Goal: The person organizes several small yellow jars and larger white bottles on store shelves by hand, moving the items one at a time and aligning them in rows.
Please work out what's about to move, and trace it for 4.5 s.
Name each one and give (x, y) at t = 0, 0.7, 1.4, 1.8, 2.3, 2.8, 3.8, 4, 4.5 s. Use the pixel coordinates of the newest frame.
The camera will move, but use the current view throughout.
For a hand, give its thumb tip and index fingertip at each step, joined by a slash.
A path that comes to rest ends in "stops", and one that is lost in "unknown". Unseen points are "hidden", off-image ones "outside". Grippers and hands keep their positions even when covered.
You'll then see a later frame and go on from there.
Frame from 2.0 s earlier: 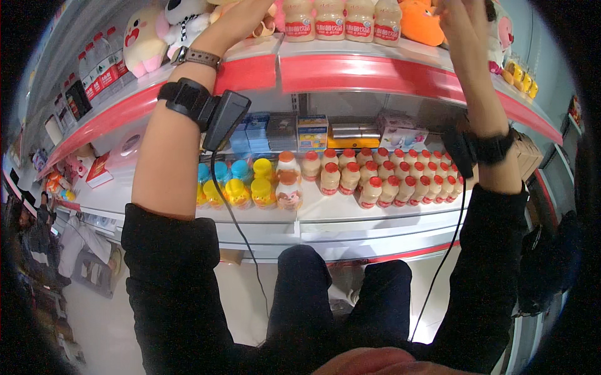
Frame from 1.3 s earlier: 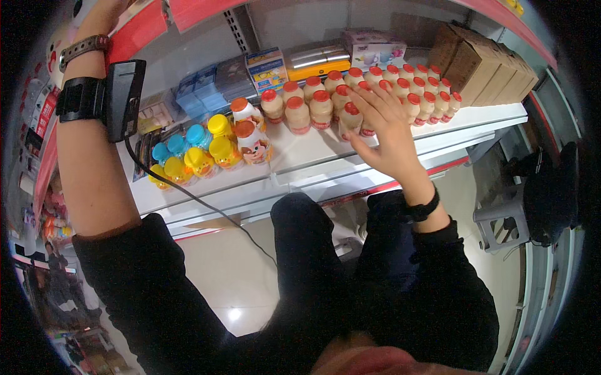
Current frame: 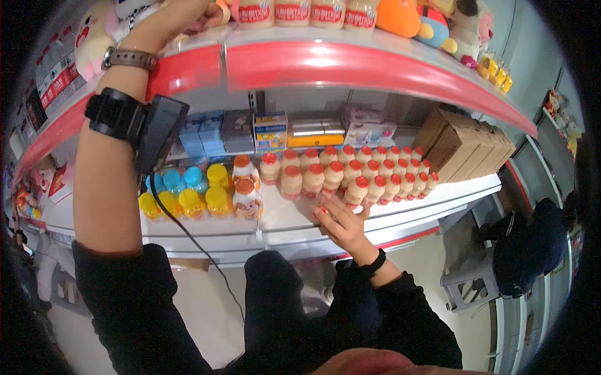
beige drink bottle with red cap: (327, 208) (424, 155) (507, 195) (473, 20) (394, 18) (390, 15) (382, 12) stops
left hand: outside outside outside/(223, 15) outside/(232, 4) outside/(238, 2) outside/(234, 3) outside/(217, 2) outside/(215, 7) outside/(224, 7)
right hand: (320, 213)/(316, 207) (415, 164)/(431, 137) (505, 190)/(509, 176) (467, 35)/(473, 12) (388, 7)/outside outside outside outside (396, 3)/outside

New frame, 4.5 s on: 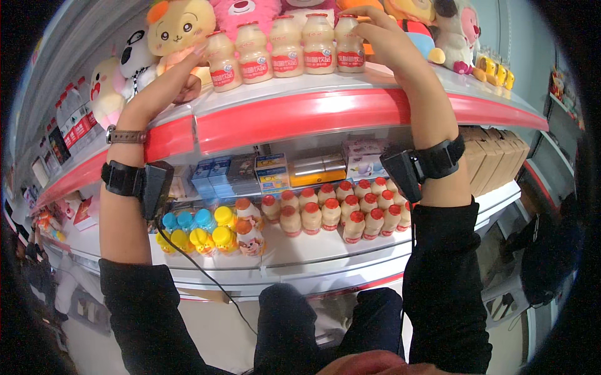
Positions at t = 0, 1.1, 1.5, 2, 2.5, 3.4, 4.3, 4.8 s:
beige drink bottle with red cap: (349, 45) (340, 54) (340, 52) (340, 49) (340, 46) (350, 44) stops
left hand: (200, 46)/(213, 65) (205, 46)/(213, 62) (206, 44)/(211, 64) (206, 45)/(214, 65) (208, 43)/(216, 66) (220, 75)/(211, 85) (220, 83)/(216, 74) (220, 72)/(217, 80)
right hand: (363, 31)/(348, 16) (330, 41)/(317, 23) (331, 43)/(314, 14) (333, 51)/(315, 17) (335, 56)/(321, 20) (356, 33)/outside (347, 35)/(355, 10) (350, 24)/outside

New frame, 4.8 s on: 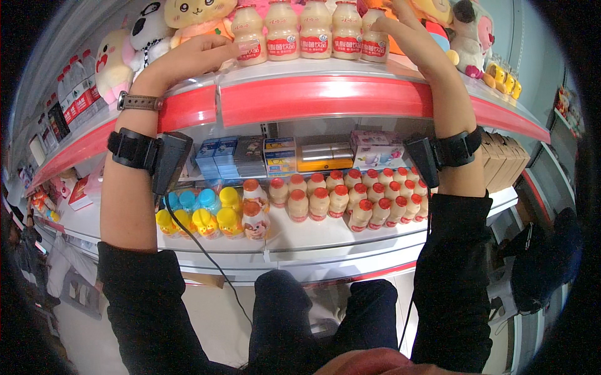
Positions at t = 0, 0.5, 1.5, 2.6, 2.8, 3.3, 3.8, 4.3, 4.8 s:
beige drink bottle with red cap: (361, 215) (361, 215) (361, 215) (359, 215) (359, 214) (354, 217) (431, 183) (418, 43) (409, 43)
left hand: (243, 48)/(236, 57) (242, 42)/(230, 58) (238, 32)/(236, 53) outside/(210, 28) outside/(209, 26) outside/(214, 29) (223, 26)/(212, 45) (231, 27)/(229, 43) (234, 27)/(230, 45)
right hand: (379, 18)/outside (365, 30)/outside (364, 26)/outside (362, 222)/(367, 194) (362, 220)/(366, 197) (349, 222)/(347, 210) (410, 220)/(417, 216) (421, 20)/(418, 13) (412, 20)/(407, 11)

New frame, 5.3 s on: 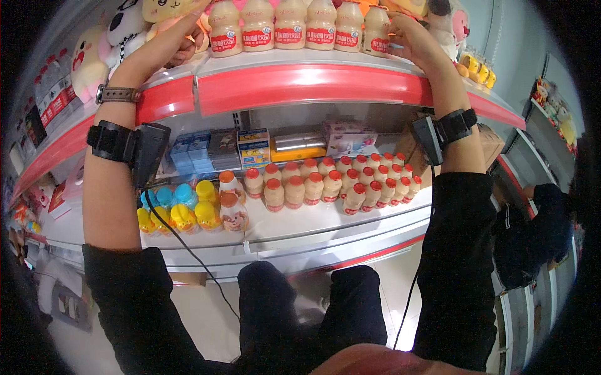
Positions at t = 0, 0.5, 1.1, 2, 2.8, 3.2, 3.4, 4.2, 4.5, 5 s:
beige drink bottle with red cap: (354, 198) (354, 198) (354, 198) (354, 198) (353, 201) (349, 202) (348, 202) (440, 26) (406, 39) (399, 38)
left hand: (201, 12)/(196, 42) (199, 8)/(187, 45) (198, 9)/(193, 45) (190, 7)/(195, 27) (200, 2)/(204, 32) outside/(199, 28) outside/(201, 30) (198, 8)/(198, 37) (201, 11)/(203, 36) (200, 13)/(203, 37)
right hand: (385, 17)/(378, 19) (381, 24)/(377, 15) (382, 23)/(375, 20) (408, 218)/(418, 199) (350, 205)/(356, 179) (344, 204)/(353, 183) (342, 208)/(348, 185) (432, 33)/(458, 7) (401, 30)/(410, 10) (404, 31)/(404, 5)

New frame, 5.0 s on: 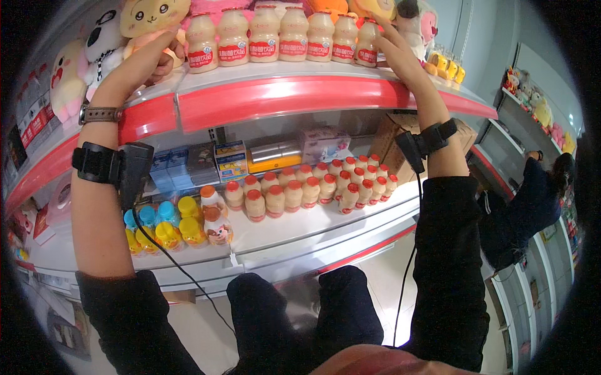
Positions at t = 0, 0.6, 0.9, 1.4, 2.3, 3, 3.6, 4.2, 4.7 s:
beige drink bottle with red cap: (348, 198) (348, 198) (348, 198) (348, 198) (353, 200) (403, 208) (427, 160) (442, 23) (381, 45)
left hand: (176, 29)/(178, 52) (172, 27)/(175, 54) (171, 28)/(173, 54) (178, 23)/(179, 52) (188, 19)/(188, 46) (161, 45)/(164, 46) (165, 33)/(166, 45) (161, 27)/(159, 48) (172, 34)/(170, 58)
right hand: (372, 37)/(372, 11) (373, 44)/(370, 11) (369, 39)/(364, 10) (401, 40)/(420, 15) (352, 207)/(355, 181) (386, 221)/(395, 182) (418, 164)/(427, 155) (438, 23)/(450, 3) (375, 38)/(378, 28)

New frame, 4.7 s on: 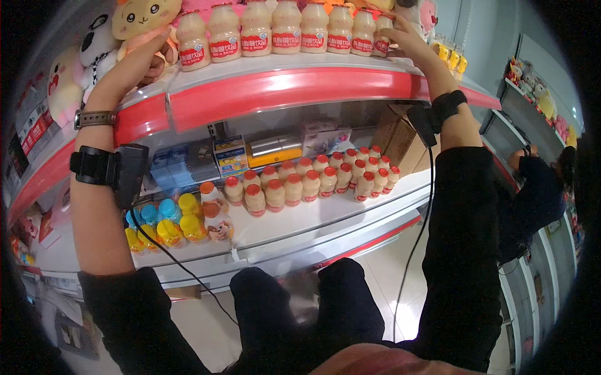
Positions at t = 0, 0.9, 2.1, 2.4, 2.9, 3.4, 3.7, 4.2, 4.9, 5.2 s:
left hand: (167, 31)/(166, 55) (176, 20)/(171, 57) (162, 25)/(158, 61) (136, 46)/(146, 63) (146, 28)/(144, 61) (153, 28)/(147, 61) (157, 25)/(153, 64) (171, 25)/(166, 65) (180, 23)/(173, 63) (171, 23)/(163, 62)
right hand: (376, 29)/(378, 18) (425, 6)/(419, 4) (382, 15)/(371, 19) (377, 15)/(370, 19) (375, 16)/(373, 20) (379, 18)/(378, 15) (381, 16)/(378, 19) (392, 12)/(381, 23) outside (316, 2)/outside

